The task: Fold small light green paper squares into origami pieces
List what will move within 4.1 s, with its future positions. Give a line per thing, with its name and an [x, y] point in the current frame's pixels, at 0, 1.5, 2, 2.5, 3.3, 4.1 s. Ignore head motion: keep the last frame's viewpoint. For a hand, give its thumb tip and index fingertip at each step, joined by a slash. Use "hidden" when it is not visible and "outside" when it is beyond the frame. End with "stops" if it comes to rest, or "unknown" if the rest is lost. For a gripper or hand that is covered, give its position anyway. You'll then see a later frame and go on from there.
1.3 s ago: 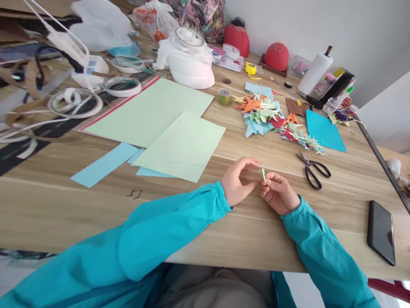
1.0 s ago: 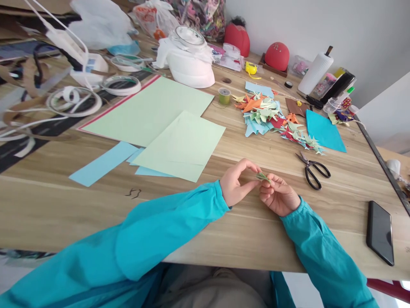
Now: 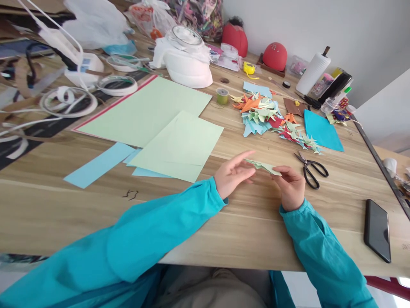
light green folded origami piece: [265, 168] [257, 173] stops
left hand: [256, 171]/[255, 152] [261, 176]/[259, 171] [262, 178]/[259, 173] stops
right hand: [272, 173]/[274, 170] [259, 183]/[258, 182] [260, 182]/[259, 178] [260, 179]/[261, 179] stops

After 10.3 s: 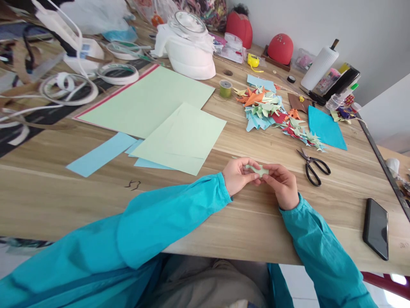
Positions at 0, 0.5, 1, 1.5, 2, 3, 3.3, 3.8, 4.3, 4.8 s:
light green folded origami piece: [259, 172] [259, 172] [260, 172] [265, 169] [268, 171] [265, 171] [265, 170] [268, 167] [270, 161] [272, 164]
left hand: [263, 177]/[259, 169] [261, 172]/[260, 169] [262, 170]/[262, 170] [265, 170]/[266, 173] [266, 174]/[268, 175] [265, 170]/[264, 170] [264, 167]/[266, 166] [257, 158]/[257, 150] [261, 166]/[256, 163] [264, 172]/[258, 171]
right hand: [263, 176]/[263, 168] [266, 173]/[264, 168] [264, 172]/[263, 167] [264, 173]/[263, 158] [266, 175]/[267, 159] [268, 171]/[264, 164] [274, 169]/[266, 167] [286, 164]/[280, 165] [294, 164]/[289, 159] [265, 173]/[263, 173]

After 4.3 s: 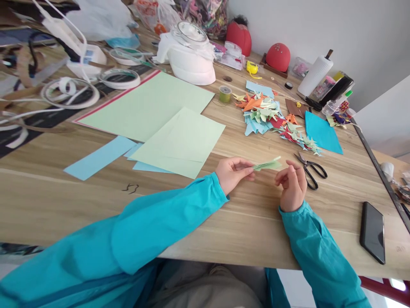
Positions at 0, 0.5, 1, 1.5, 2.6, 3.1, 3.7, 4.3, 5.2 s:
light green folded origami piece: [268, 165] [270, 168] [271, 169] [275, 177] [281, 175] [277, 174] [264, 187] [256, 196] [256, 194]
left hand: [259, 170]/[254, 167] [262, 176]/[256, 175] [261, 180]/[259, 179] [261, 173]/[258, 176] [270, 197]/[265, 202] [270, 198]/[264, 204] [256, 169]/[249, 175] [262, 188]/[266, 187] [261, 177]/[264, 181]
right hand: [291, 168]/[287, 163] [262, 177]/[261, 177] [262, 177]/[261, 177] [272, 184]/[269, 178] [278, 185]/[275, 180] [275, 187]/[268, 180] [270, 198]/[262, 193] [265, 207]/[258, 198] [268, 205]/[258, 196]

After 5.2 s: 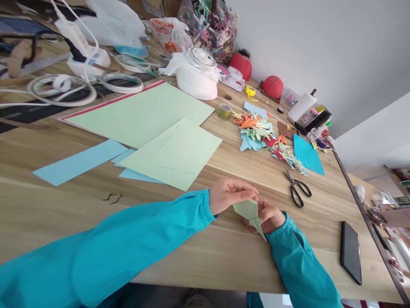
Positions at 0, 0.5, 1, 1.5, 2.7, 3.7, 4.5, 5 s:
light green folded origami piece: [249, 210] [248, 212] [249, 208] [262, 197] [268, 191] [264, 181] [287, 139] hidden
left hand: [256, 193]/[258, 197] [256, 202]/[256, 203] [254, 189]/[257, 191] [254, 195]/[257, 188] [253, 194]/[250, 192] [245, 176]/[243, 179] [238, 173]/[236, 178] [241, 175]/[239, 179]
right hand: [259, 222]/[250, 213] [258, 222]/[250, 214] [260, 219]/[251, 211] [267, 207]/[255, 198] [259, 195]/[260, 191] [264, 184]/[263, 181] [285, 142]/[282, 144] [269, 175]/[269, 170]

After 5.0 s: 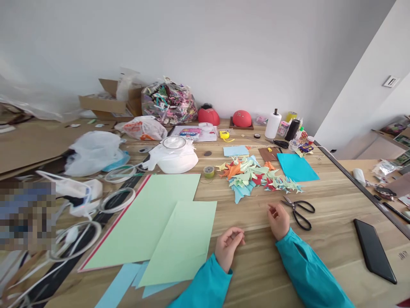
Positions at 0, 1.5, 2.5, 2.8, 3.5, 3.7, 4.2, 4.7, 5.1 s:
small light green paper square: [190, 227] [190, 227] [190, 227] [190, 227] [193, 220] [185, 215] [252, 224] [264, 227] [261, 232]
left hand: [244, 232]/[244, 234] [247, 233]/[250, 237] [248, 234]/[251, 239] [236, 230]/[240, 230] [200, 236]/[194, 226] [187, 239]/[191, 233] [255, 227]/[246, 219] [249, 227]/[255, 224] [249, 235]/[254, 235]
right hand: [270, 211]/[267, 206] [265, 187]/[266, 186] [267, 215]/[267, 217] [272, 215]/[271, 216] [270, 216]/[269, 220] [269, 217]/[270, 222] [271, 226]/[264, 215] [272, 227]/[268, 223] [276, 221]/[271, 216]

